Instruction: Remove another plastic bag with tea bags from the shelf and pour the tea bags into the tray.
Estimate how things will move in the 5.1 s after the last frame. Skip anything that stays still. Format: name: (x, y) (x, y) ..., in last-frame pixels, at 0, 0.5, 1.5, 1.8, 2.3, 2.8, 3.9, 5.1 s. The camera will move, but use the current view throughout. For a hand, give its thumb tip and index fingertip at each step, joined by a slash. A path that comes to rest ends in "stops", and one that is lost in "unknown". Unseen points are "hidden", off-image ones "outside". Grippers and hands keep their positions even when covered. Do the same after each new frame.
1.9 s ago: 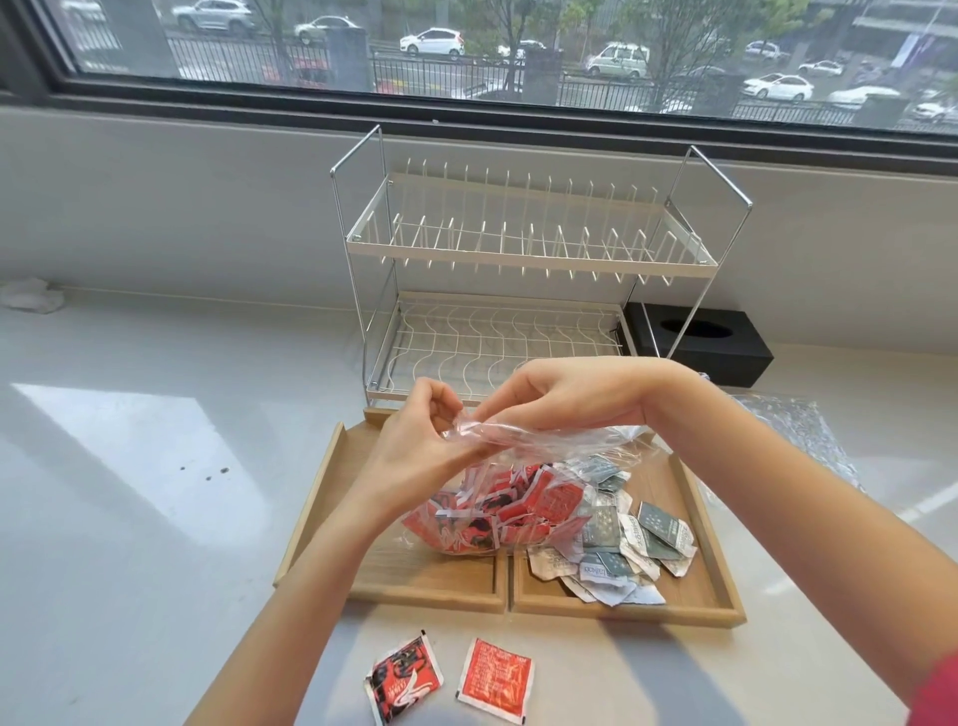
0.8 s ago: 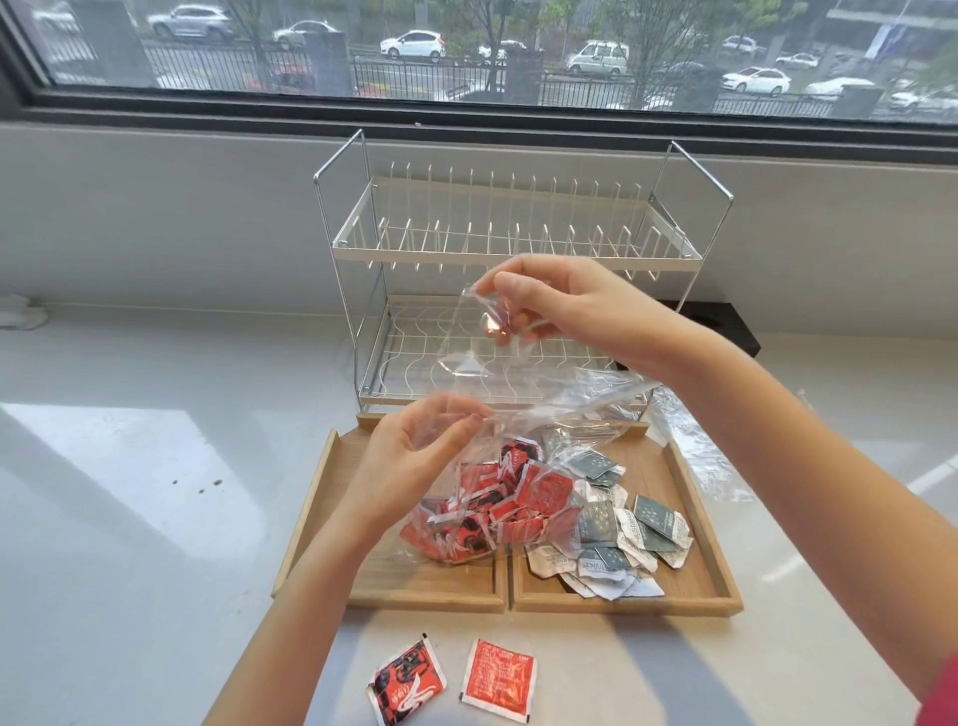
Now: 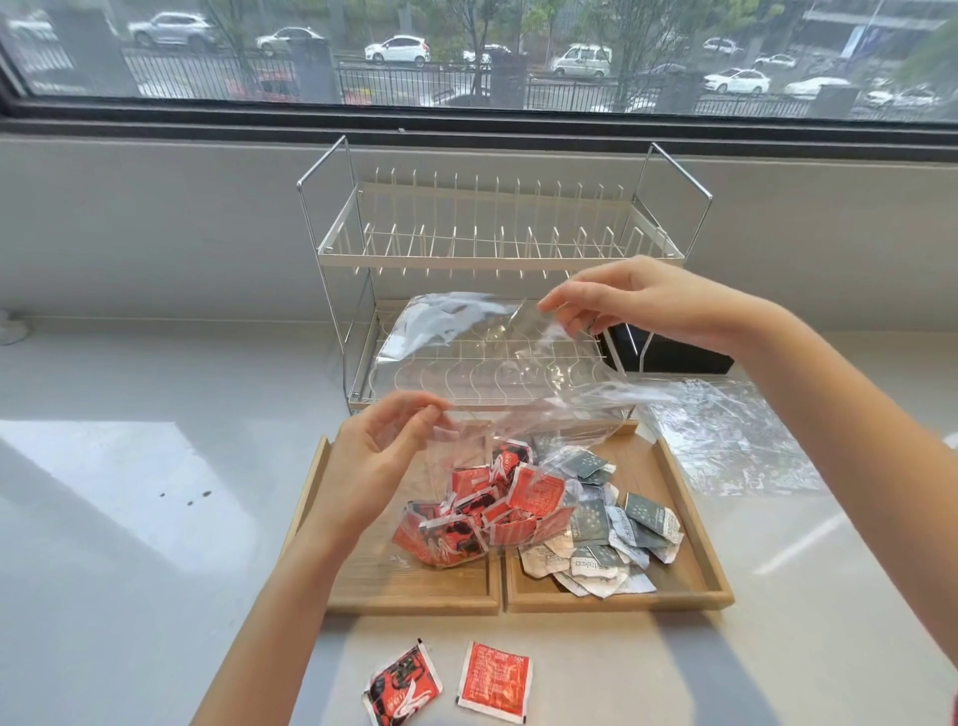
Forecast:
clear plastic bag: (497, 424) (494, 426) (487, 398) (477, 400) (472, 403) (466, 386) (449, 485) (414, 485)
bunch of red tea bags: (486, 509) (487, 508) (481, 501) (477, 505) (479, 508) (481, 503) (469, 544) (424, 491)
left hand: (438, 412)/(455, 407) (426, 409)/(443, 403) (391, 380)/(409, 378) (401, 433)/(384, 391) (459, 545)/(434, 502) (446, 518)/(434, 495) (398, 554)/(415, 545) (316, 522)/(353, 512)
right hand: (557, 295)/(537, 324) (601, 326)/(592, 346) (507, 513)/(545, 435) (508, 506)/(534, 455) (506, 509)/(523, 481) (516, 512)/(529, 450) (524, 505)/(518, 524) (487, 437)/(489, 467)

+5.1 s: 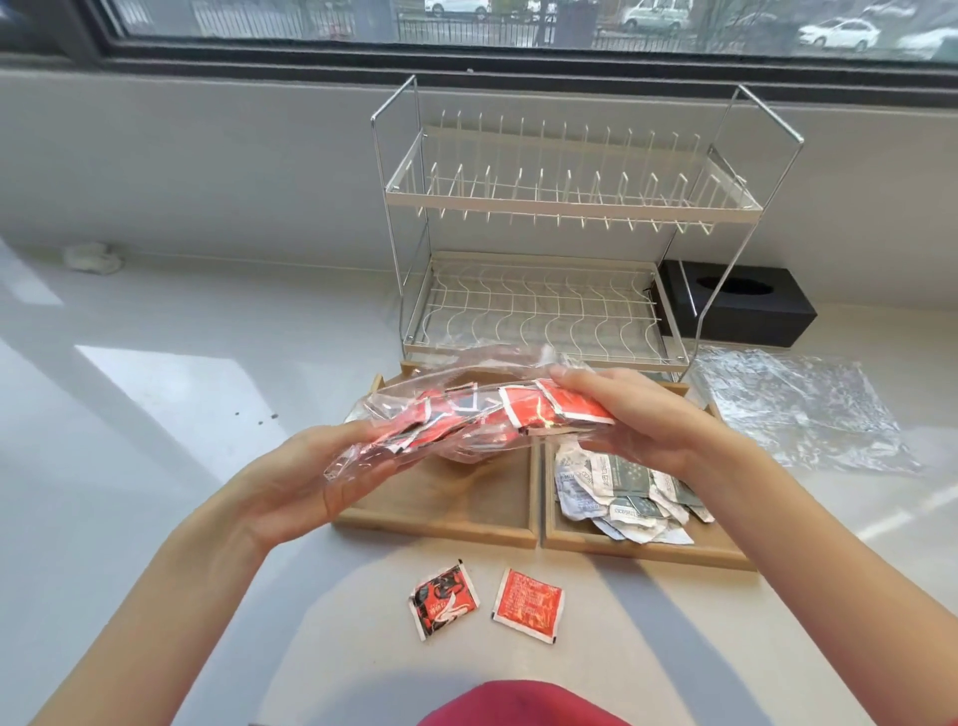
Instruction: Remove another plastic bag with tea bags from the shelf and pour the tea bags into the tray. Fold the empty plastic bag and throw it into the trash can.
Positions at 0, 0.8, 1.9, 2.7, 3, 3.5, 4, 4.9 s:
clear plastic bag: (472, 407) (476, 363) (538, 433) (536, 465) (537, 460) (537, 454) (552, 473) (714, 452)
bunch of red tea bags: (479, 416) (457, 442) stops
left hand: (383, 429)/(415, 425) (357, 345)/(389, 351) (422, 470)/(446, 428) (432, 451)/(437, 472) (433, 451)/(443, 463) (416, 428)/(424, 442) (429, 415)/(449, 422) (594, 396)/(601, 388)
right hand: (542, 370)/(543, 398) (575, 315)/(562, 308) (647, 446)/(653, 407) (644, 437)/(628, 459) (618, 422)/(617, 436) (633, 399)/(625, 418) (659, 417)/(648, 411) (845, 403)/(841, 387)

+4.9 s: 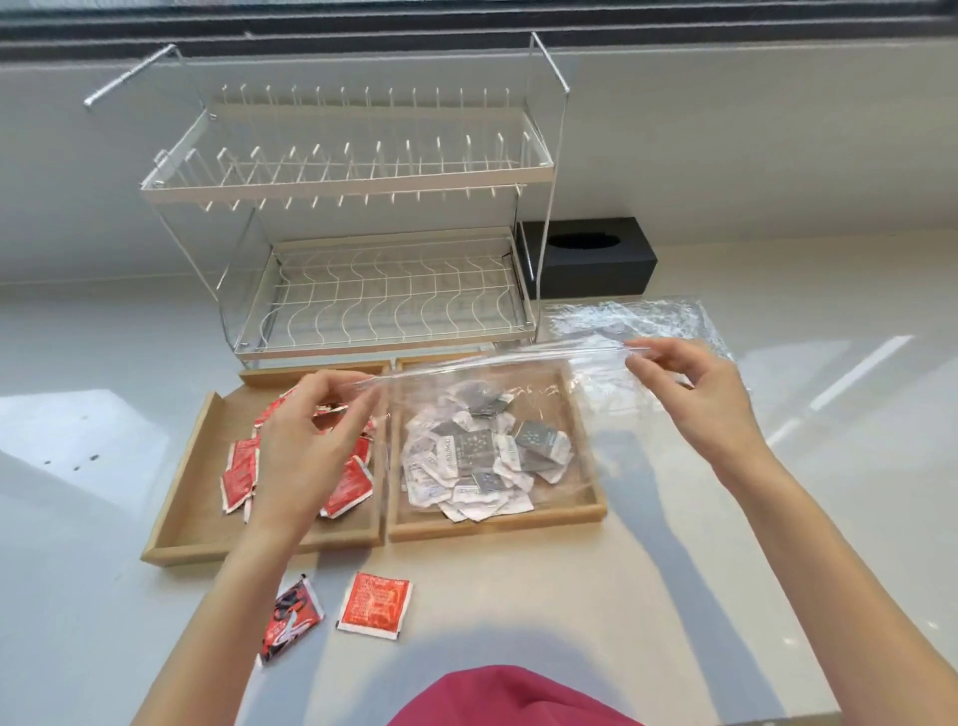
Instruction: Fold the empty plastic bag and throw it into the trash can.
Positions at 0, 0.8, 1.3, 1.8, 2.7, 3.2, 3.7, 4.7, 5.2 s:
clear plastic bag: (509, 427) (723, 395) (666, 342) (649, 354) (635, 362) (652, 352) stops
red and black tea bag: (290, 618) (290, 618) (290, 618) (290, 618) (290, 618) (290, 618) (290, 618) (301, 609) (291, 599)
red tea bag: (374, 605) (374, 605) (374, 605) (374, 605) (374, 605) (374, 605) (374, 605) (373, 602) (353, 547)
left hand: (377, 392)/(379, 382) (597, 312)/(596, 308) (633, 312)/(582, 284) (613, 311)/(592, 290) (613, 331)/(594, 305) (610, 356)/(590, 322) (509, 468)/(496, 440) (299, 616)/(307, 560) (276, 614)/(301, 588)
right hand: (627, 357)/(622, 341) (821, 280)/(858, 277) (743, 286)/(744, 273) (668, 332)/(670, 299) (661, 342)/(661, 313) (656, 356)/(653, 318) (587, 462)/(574, 445) (374, 603)/(387, 560) (352, 554)/(349, 538)

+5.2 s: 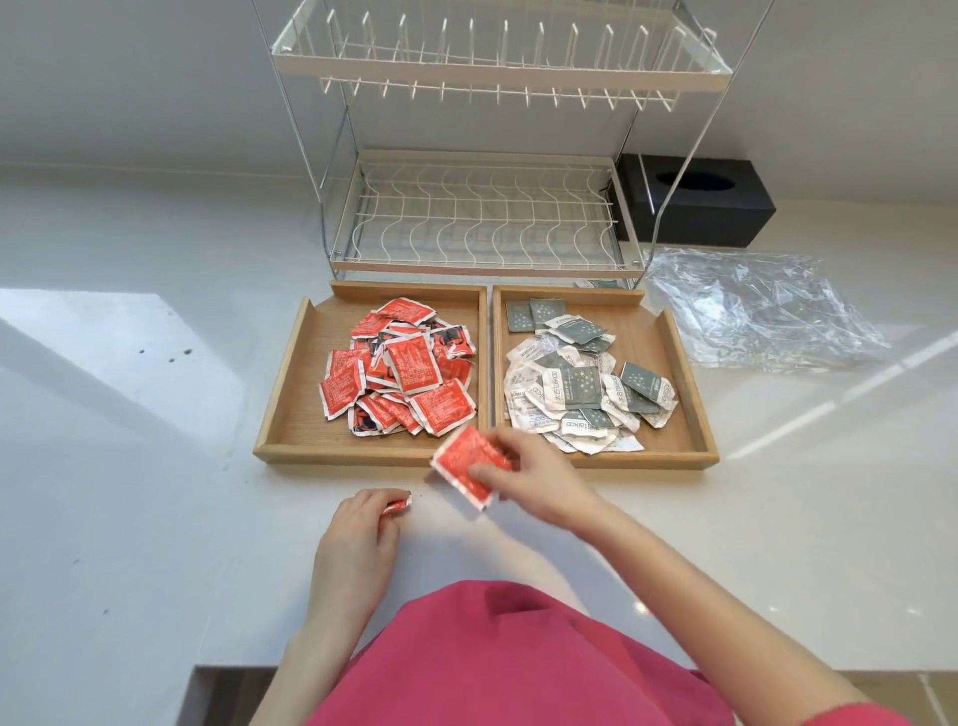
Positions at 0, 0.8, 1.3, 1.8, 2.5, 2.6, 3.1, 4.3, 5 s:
clear plastic bag: (760, 308) (760, 308) (760, 308) (760, 308) (760, 308) (760, 308) (760, 308) (748, 305) (797, 287)
clear plastic bag: (765, 311) (765, 311) (765, 311) (765, 311) (765, 311) (765, 311) (765, 311) (749, 309) (799, 297)
red and black tea bag: (395, 507) (377, 488) (380, 360) hidden hidden hidden hidden hidden hidden
red tea bag: (470, 464) (424, 385) (420, 372) (422, 364) hidden hidden hidden hidden hidden
left hand: (382, 520)/(404, 499) (373, 492)/(396, 479) (390, 368)/(394, 341) (415, 382)/(397, 336) (602, 377)/(587, 320) (647, 379)/(631, 323) (774, 348)/(740, 304) (781, 334)/(723, 339) (793, 329)/(732, 342)
right hand: (468, 470)/(463, 455) (428, 388)/(437, 357) (428, 385)/(437, 359) (434, 376)/(435, 348) (642, 388)/(646, 328) (690, 388)/(692, 329) (825, 359)/(817, 310) (763, 297)/(758, 250) (875, 292)/(882, 273)

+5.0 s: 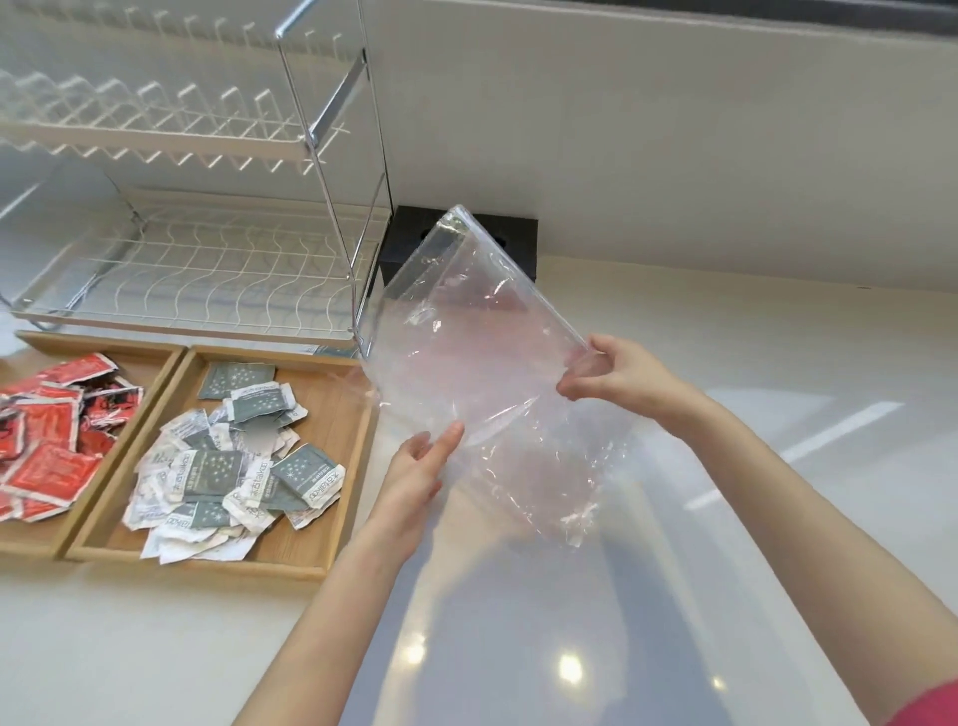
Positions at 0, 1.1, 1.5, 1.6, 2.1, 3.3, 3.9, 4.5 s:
clear plastic bag: (486, 374) (509, 480) (487, 520) (478, 525) (344, 639) outside outside outside
clear plastic bag: (494, 385) (509, 484) (487, 524) (478, 529) (344, 643) outside outside outside
left hand: (460, 425)/(440, 427) (430, 485)/(423, 443) (401, 515)/(396, 492) (389, 521)/(383, 499) (232, 661)/(217, 633) outside outside outside
right hand: (558, 389)/(564, 367) (591, 479)/(603, 466) (562, 513)/(580, 510) (555, 520)/(572, 513) (423, 623)/(444, 614) outside outside outside

